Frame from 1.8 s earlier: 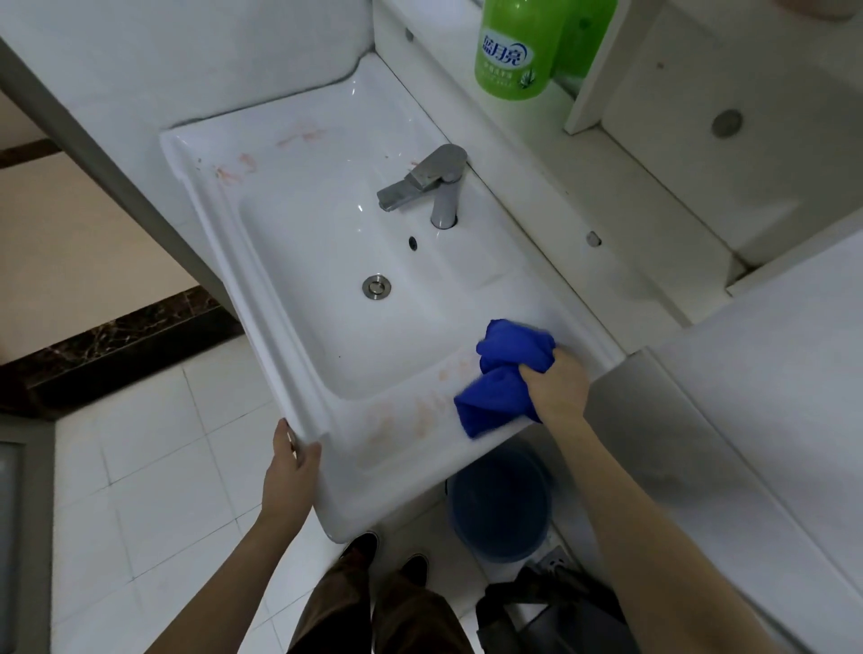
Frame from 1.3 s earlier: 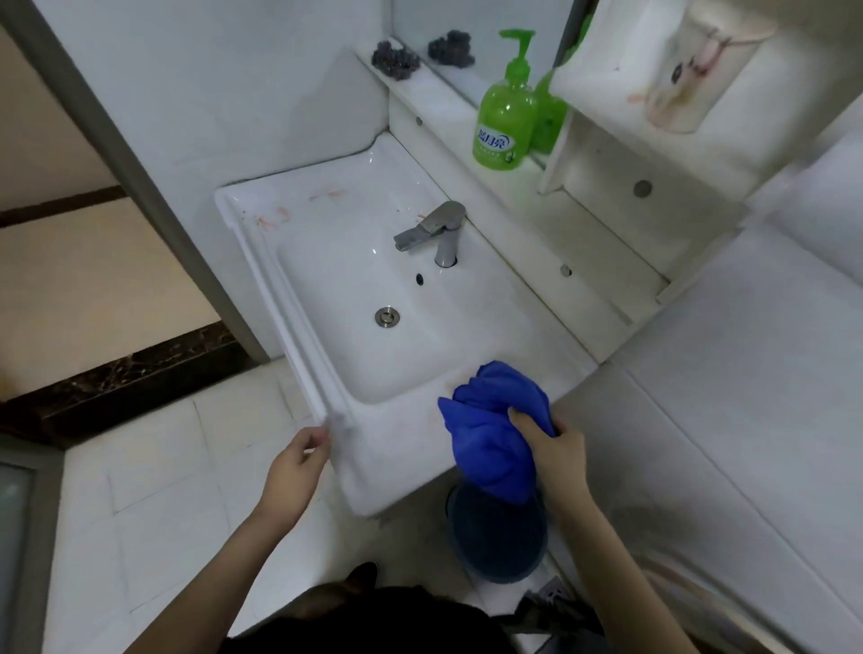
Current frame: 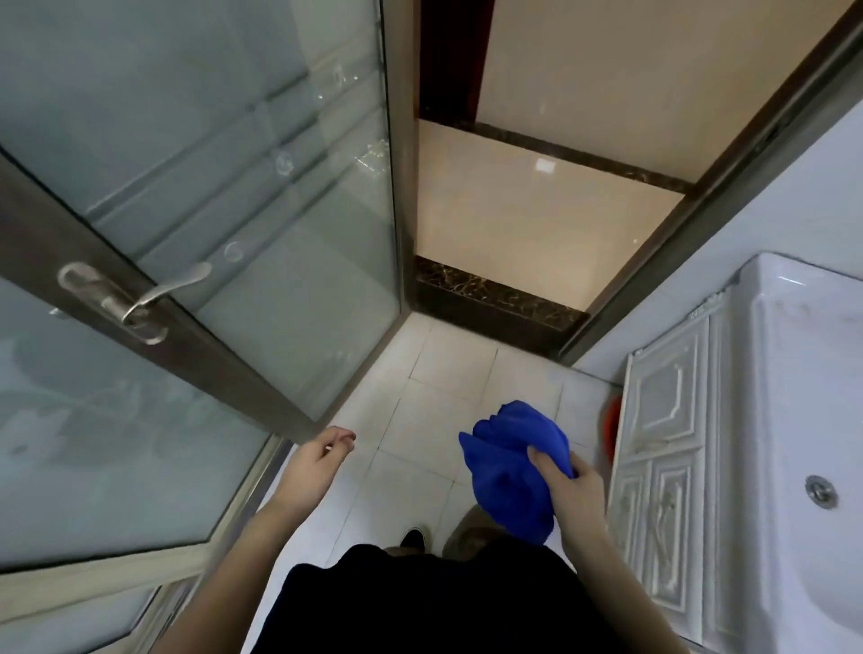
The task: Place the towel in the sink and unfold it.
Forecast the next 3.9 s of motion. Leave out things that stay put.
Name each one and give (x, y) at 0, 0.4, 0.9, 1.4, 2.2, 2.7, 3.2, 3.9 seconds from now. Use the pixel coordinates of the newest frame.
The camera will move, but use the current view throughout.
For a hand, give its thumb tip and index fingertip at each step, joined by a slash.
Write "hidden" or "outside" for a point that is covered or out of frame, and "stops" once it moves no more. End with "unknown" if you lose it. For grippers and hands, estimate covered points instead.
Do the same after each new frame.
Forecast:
blue towel: (514, 468) (514, 341) (585, 241) (671, 259) outside outside (827, 455) (809, 467)
left hand: (348, 443)/(359, 446) (381, 354)/(387, 359) (468, 212)/(473, 219) (620, 181)/(619, 187) (846, 324)/(847, 331) outside (819, 438)/(826, 439) (819, 435)/(819, 430)
right hand: (531, 448)/(534, 454) (523, 323)/(527, 326) (600, 233)/(602, 237) (690, 264)/(685, 267) outside outside (861, 466)/outside (847, 526)/(849, 541)

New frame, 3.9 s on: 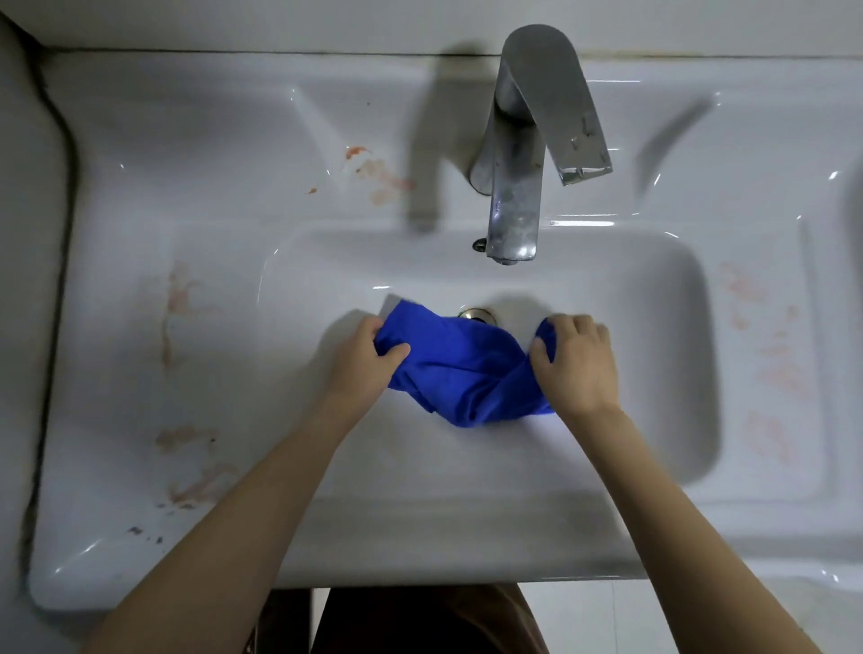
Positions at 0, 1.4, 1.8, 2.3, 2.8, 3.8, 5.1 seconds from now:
blue towel: (465, 368) (467, 336) (476, 356) (470, 364) (470, 365) (476, 407) (474, 327)
left hand: (402, 345)/(389, 335) (398, 340)/(391, 350) (375, 356)/(360, 367) (383, 381)/(364, 377) (381, 309)/(368, 283) (378, 369)/(370, 378) (394, 330)/(390, 331)
right hand: (543, 342)/(553, 330) (544, 353)/(558, 357) (578, 385)/(599, 375) (489, 381)/(497, 345) (548, 300)/(551, 281) (569, 366)/(568, 374) (550, 340)/(568, 303)

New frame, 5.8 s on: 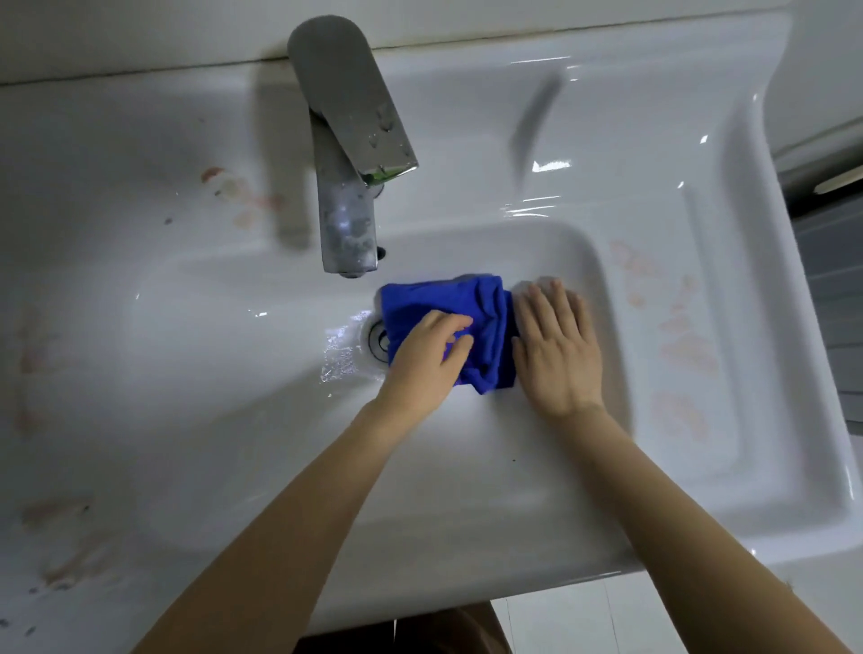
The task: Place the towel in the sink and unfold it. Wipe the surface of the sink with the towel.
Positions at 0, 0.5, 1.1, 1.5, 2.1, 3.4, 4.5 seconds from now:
blue towel: (452, 330) (435, 335) (430, 361) (359, 401) (22, 385) (48, 255) (43, 273)
left hand: (462, 337)/(466, 323) (318, 372)/(318, 340) (313, 381)/(319, 351) (194, 423)/(219, 404) outside outside outside
right hand: (524, 333)/(529, 294) (438, 329)/(485, 287) (428, 346)/(454, 338) (353, 379)/(365, 378) outside/(33, 356) (22, 294)/(8, 241) (1, 300)/(13, 246)

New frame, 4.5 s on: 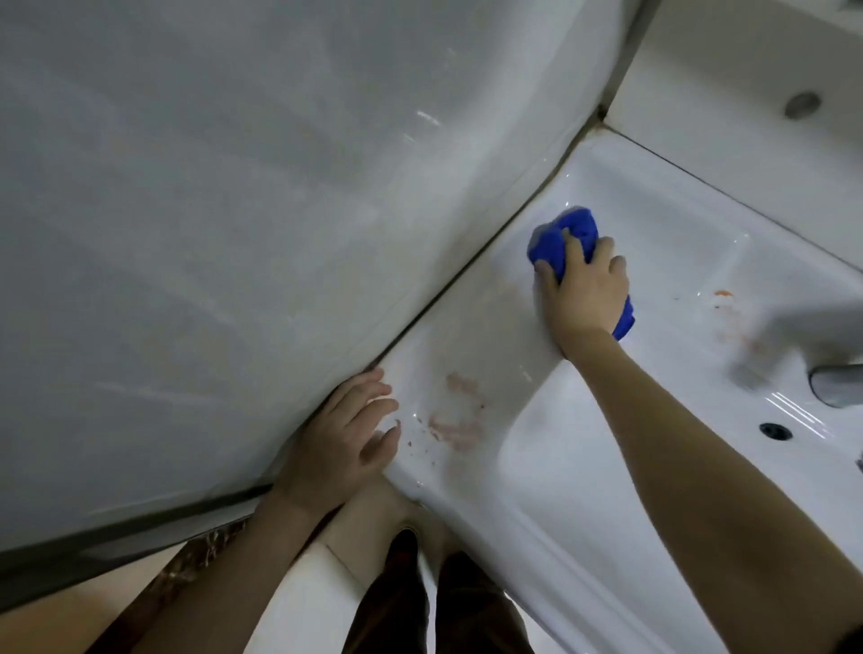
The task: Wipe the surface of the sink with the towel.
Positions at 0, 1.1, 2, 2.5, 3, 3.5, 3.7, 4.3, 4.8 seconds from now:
blue towel: (577, 264) (478, 373) (436, 431) (416, 430) (414, 439) (429, 453) (456, 414) (567, 288) (544, 316)
left hand: (393, 422)/(393, 405) (386, 426)/(382, 429) (381, 466)/(369, 426) (378, 467)/(363, 427) (378, 473)/(365, 420) (381, 472)/(369, 426) (382, 472)/(378, 429) (400, 474)/(387, 436) (403, 470)/(398, 438)
right hand: (548, 260)/(575, 238) (450, 381)/(464, 341) (404, 444)/(413, 409) (382, 433)/(392, 410) (381, 436)/(387, 419) (400, 448)/(409, 421) (428, 426)/(438, 394) (542, 283)/(563, 256) (530, 322)/(535, 288)

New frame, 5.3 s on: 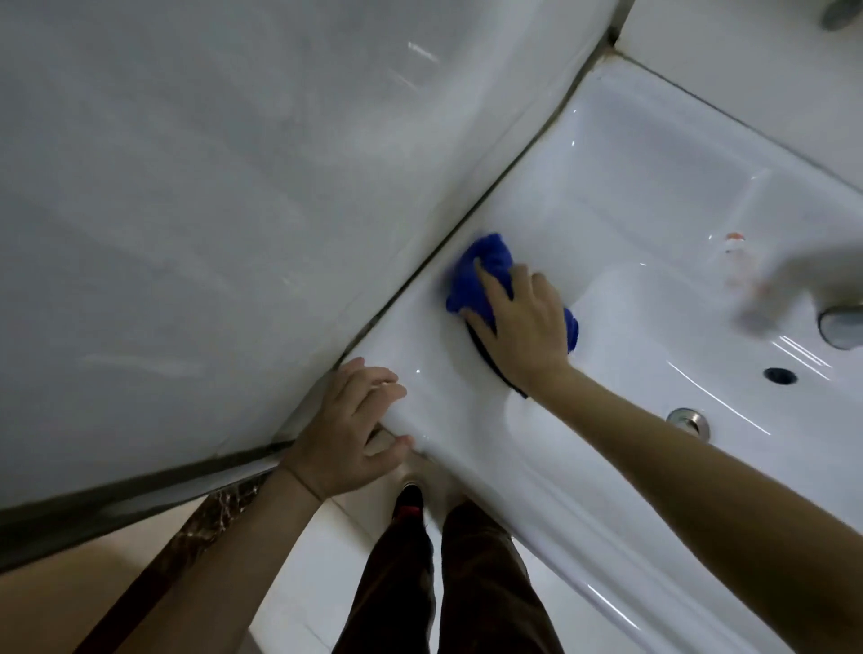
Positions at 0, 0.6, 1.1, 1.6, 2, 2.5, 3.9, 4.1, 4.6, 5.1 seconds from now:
blue towel: (499, 297) (494, 459) (576, 532) (562, 530) (627, 583) (603, 564) outside outside (657, 616) (678, 633)
left hand: (405, 430)/(398, 391) (401, 437)/(395, 405) (401, 434)/(393, 406) (403, 437)/(390, 407) (402, 441)/(392, 408) (399, 434)/(389, 405) (552, 558)/(535, 527) stops
right hand: (473, 304)/(492, 268) (459, 448)/(468, 426) (543, 501)/(566, 510) (529, 498)/(552, 505) (595, 548)/(613, 557) (572, 534)/(587, 539) outside (689, 637)/(698, 646) (636, 577)/(651, 601) (645, 588)/(663, 623)

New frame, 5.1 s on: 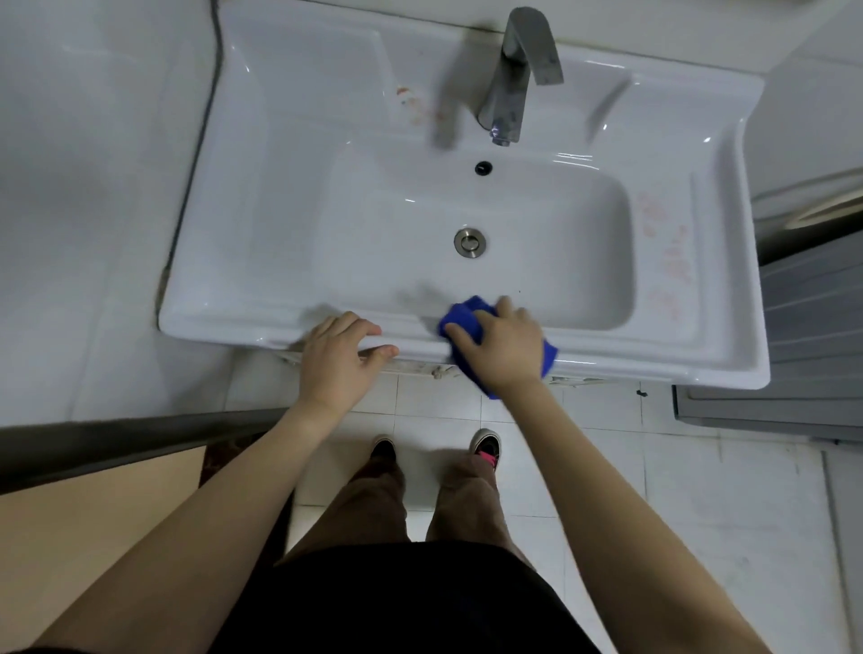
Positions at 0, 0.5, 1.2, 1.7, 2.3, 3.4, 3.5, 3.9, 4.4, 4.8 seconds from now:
blue towel: (487, 340) (635, 352) (701, 360) (740, 329) (673, 331) (651, 195) (648, 210) (658, 171) (723, 249) (720, 155)
left hand: (390, 348)/(374, 343) (398, 345)/(378, 335) (569, 362)/(551, 357) (578, 361)/(557, 355) (576, 360)/(557, 356) (573, 365)/(553, 353) (573, 364)/(554, 352) (571, 366)/(554, 354) (578, 362)/(561, 354) (574, 361)/(553, 353)
right hand: (454, 326)/(482, 344) (607, 333)/(628, 355) (675, 340)/(693, 360) (714, 338)/(726, 317) (651, 339)/(639, 312) (626, 193)/(635, 174) (622, 208)/(629, 191) (634, 171)/(646, 152) (701, 253)/(710, 245) (695, 161)/(708, 146)

